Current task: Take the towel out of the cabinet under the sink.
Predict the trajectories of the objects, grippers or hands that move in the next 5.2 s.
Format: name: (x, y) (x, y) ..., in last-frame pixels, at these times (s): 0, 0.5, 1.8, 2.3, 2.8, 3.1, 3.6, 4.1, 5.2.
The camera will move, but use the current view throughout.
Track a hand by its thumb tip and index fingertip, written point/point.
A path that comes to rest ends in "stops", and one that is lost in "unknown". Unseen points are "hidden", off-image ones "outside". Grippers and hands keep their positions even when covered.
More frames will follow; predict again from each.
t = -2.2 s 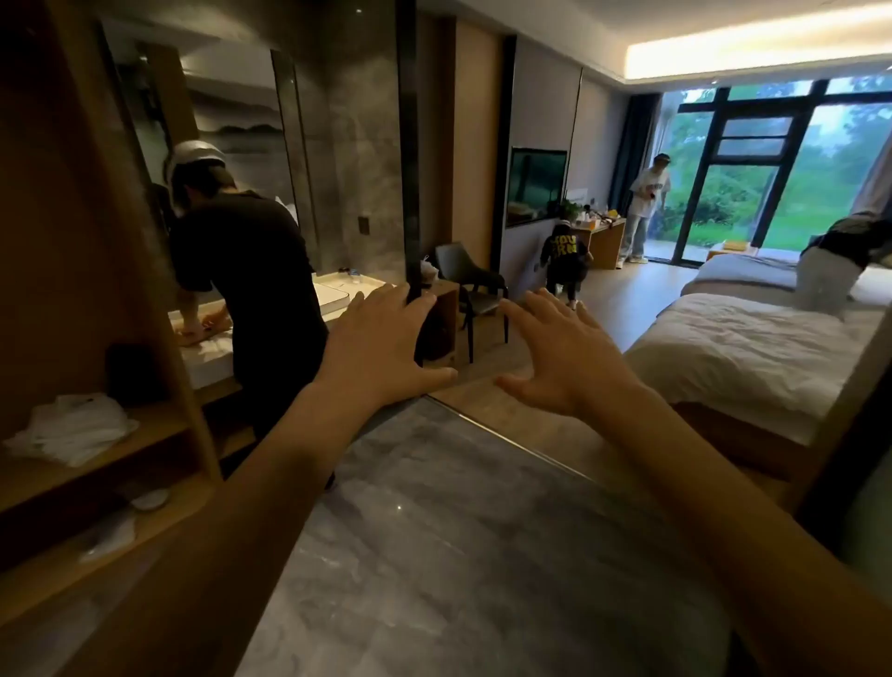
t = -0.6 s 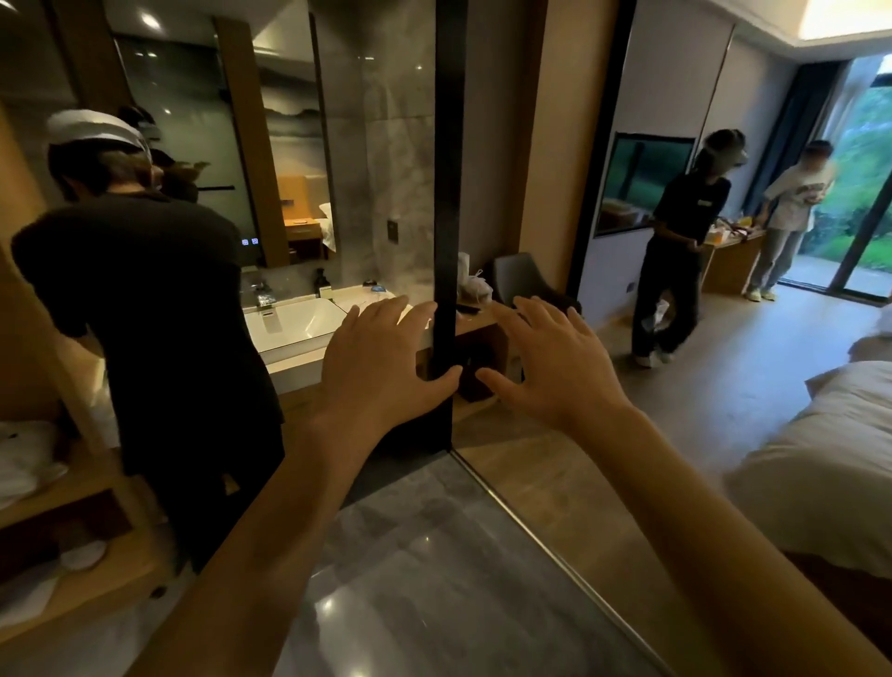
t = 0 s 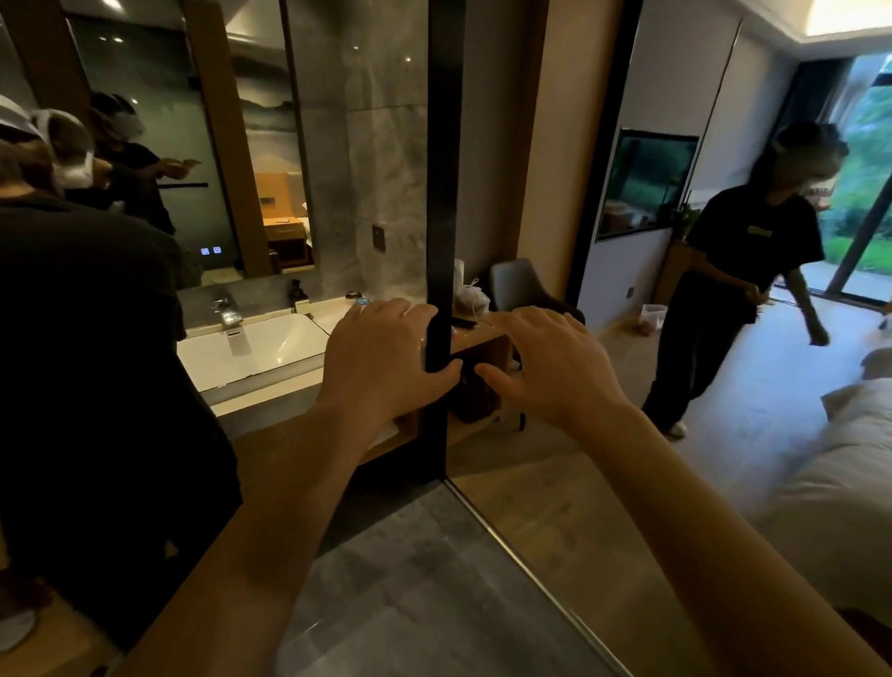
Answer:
left hand: (462, 358)/(429, 314) (473, 305)/(446, 276) (407, 252)/(391, 240) (384, 243)/(367, 232) (378, 306)/(363, 298) (385, 353)/(371, 347) (384, 418)/(370, 412) (378, 447)/(365, 439) (360, 462)/(363, 451)
right hand: (475, 362)/(488, 312) (479, 305)/(484, 275) (408, 254)/(408, 241) (384, 247)/(382, 234) (383, 307)/(381, 295) (390, 346)/(387, 335) (393, 420)/(387, 409) (391, 447)/(387, 433) (383, 454)/(373, 439)

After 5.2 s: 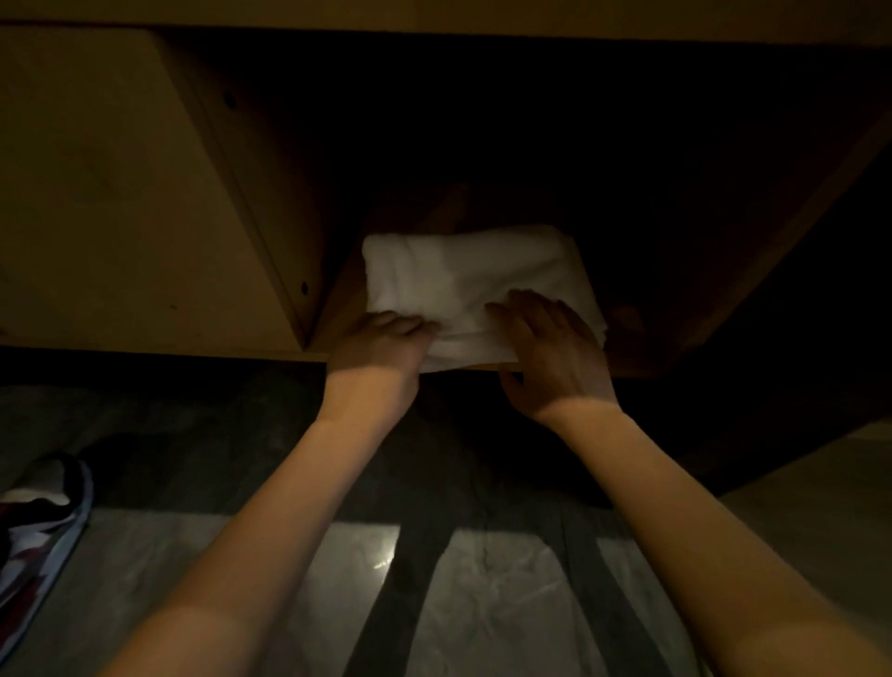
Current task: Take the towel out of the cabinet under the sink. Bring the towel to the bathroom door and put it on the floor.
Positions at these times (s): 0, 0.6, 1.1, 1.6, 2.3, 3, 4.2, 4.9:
white towel: (477, 296) (476, 300) (472, 302) (500, 303) (581, 181) hidden hidden hidden
left hand: (402, 358)/(432, 326) (408, 360)/(442, 310) (418, 337)/(453, 294) (433, 323)/(463, 273) (459, 180)/(528, 84) unknown
right hand: (505, 372)/(495, 301) (517, 369)/(497, 317) (521, 350)/(496, 289) (560, 341)/(536, 255) (688, 250)/(637, 139) unknown

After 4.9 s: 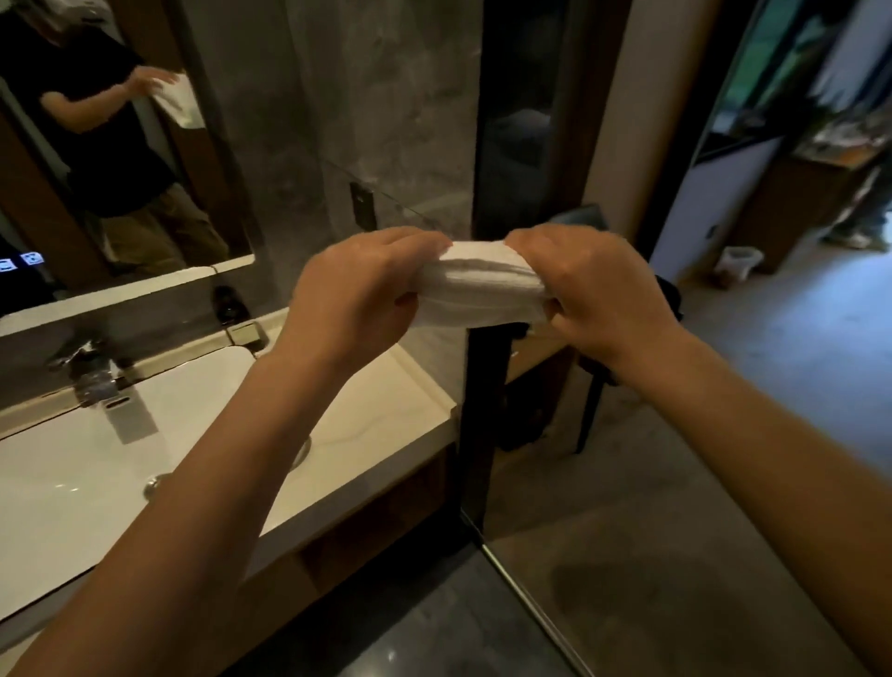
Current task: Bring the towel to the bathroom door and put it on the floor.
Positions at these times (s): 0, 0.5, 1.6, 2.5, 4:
white towel: (478, 283) outside hidden hidden hidden
left hand: (417, 286)/(446, 236) (817, 404)/outside unknown
right hand: (545, 294)/(513, 239) outside unknown

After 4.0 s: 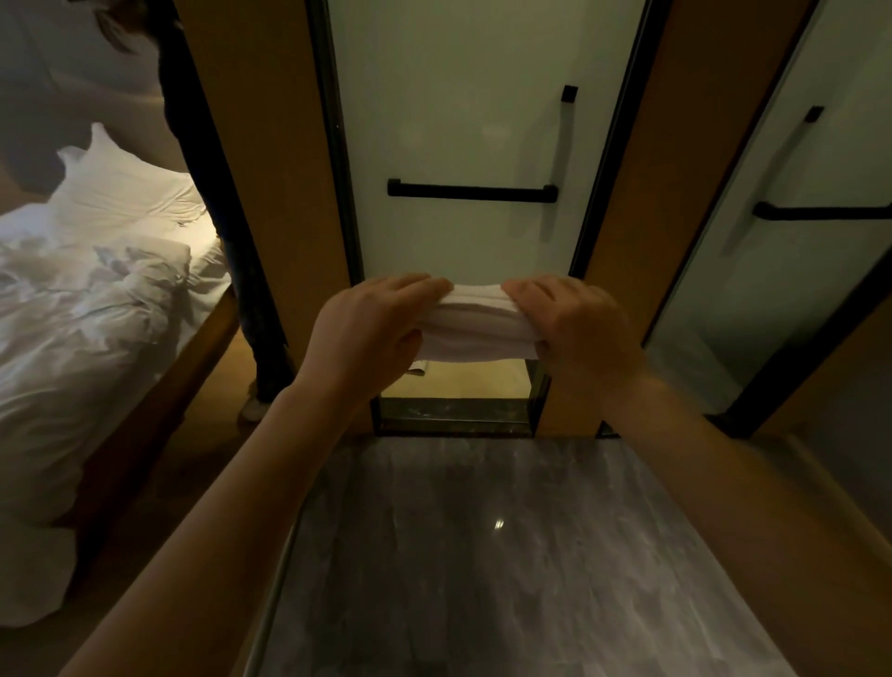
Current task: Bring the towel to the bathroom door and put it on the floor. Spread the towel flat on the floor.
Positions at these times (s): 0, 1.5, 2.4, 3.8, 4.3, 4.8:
white towel: (475, 322) (462, 229) (455, 277) (457, 425) (454, 449) (455, 469)
left hand: (418, 322)/(443, 284) (436, 230)/(448, 212) (435, 280)/(444, 268) (443, 434)/(449, 423) (441, 457)/(445, 449) (435, 492)/(441, 479)
right hand: (547, 329)/(515, 289) (496, 233)/(480, 219) (484, 285)/(470, 270) (473, 426)/(466, 419) (470, 452)/(462, 447) (474, 491)/(461, 477)

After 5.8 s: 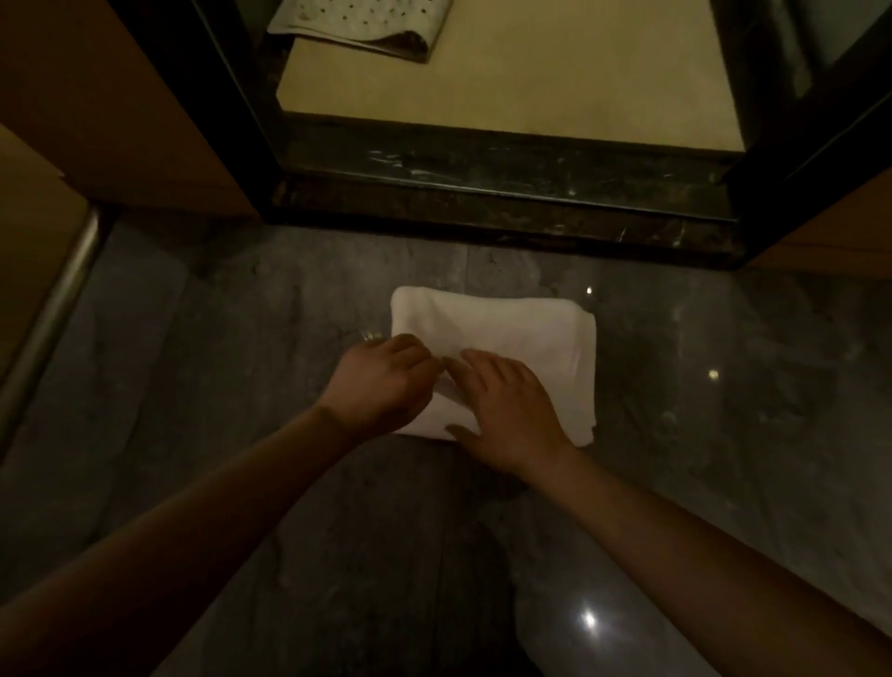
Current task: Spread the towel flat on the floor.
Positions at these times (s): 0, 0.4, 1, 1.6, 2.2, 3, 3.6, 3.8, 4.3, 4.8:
white towel: (495, 360) (483, 361) (476, 344) (452, 334) (451, 312) (461, 324) (466, 342) stops
left hand: (429, 378)/(432, 370) (426, 355)/(400, 292) (403, 367)/(417, 319) (460, 359)/(448, 316) (448, 375)/(469, 335) (419, 388)/(444, 353) (427, 410)/(458, 382) (427, 420)/(453, 387) (428, 435)/(434, 381) (470, 434)/(461, 386)
right hand: (448, 424)/(448, 357) (492, 309)/(486, 288) (518, 280)/(509, 268) (521, 271)/(513, 261) (547, 267)/(541, 262) (506, 408)/(486, 367) (545, 427)/(528, 412) (567, 455)/(539, 415) (548, 427)/(544, 380) (547, 376)/(543, 363)

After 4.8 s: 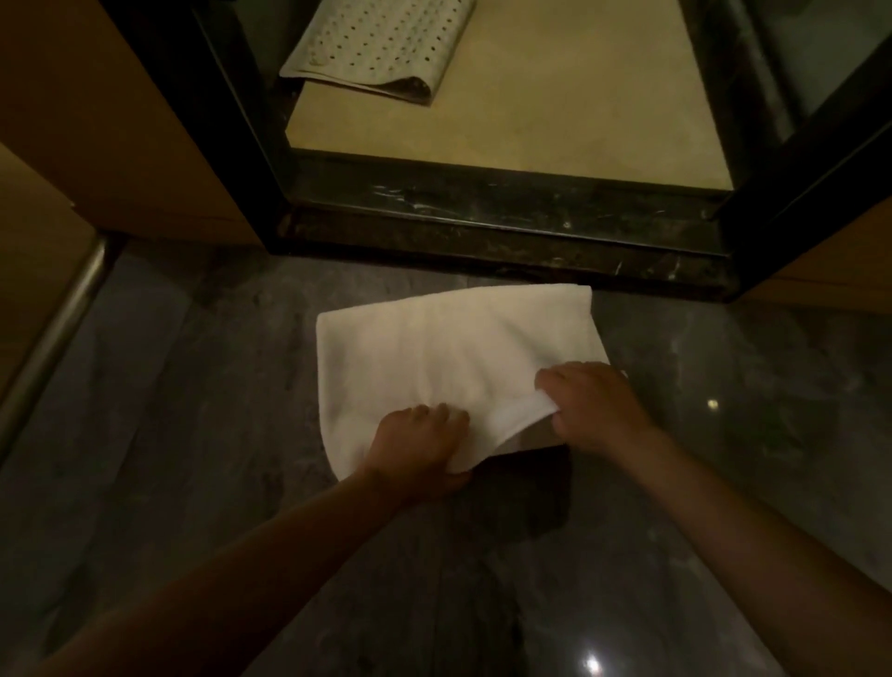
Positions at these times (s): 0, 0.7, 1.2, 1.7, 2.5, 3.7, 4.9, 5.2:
white towel: (461, 373) (462, 373) (460, 369) (459, 365) (519, 376) (488, 372) (536, 383) (547, 392)
left hand: (469, 467)/(461, 417) (459, 384)/(455, 347) (400, 297)/(415, 288) (374, 286)/(383, 287) (474, 313)/(484, 304) (385, 285)/(390, 270) (468, 545)/(470, 520) (528, 521)/(525, 489)
right hand: (547, 408)/(543, 395) (553, 309)/(530, 284) (483, 299)/(475, 258) (539, 305)/(542, 312) (578, 335)/(578, 299) (494, 264)/(492, 249) (550, 506)/(529, 487) (585, 506)/(579, 494)

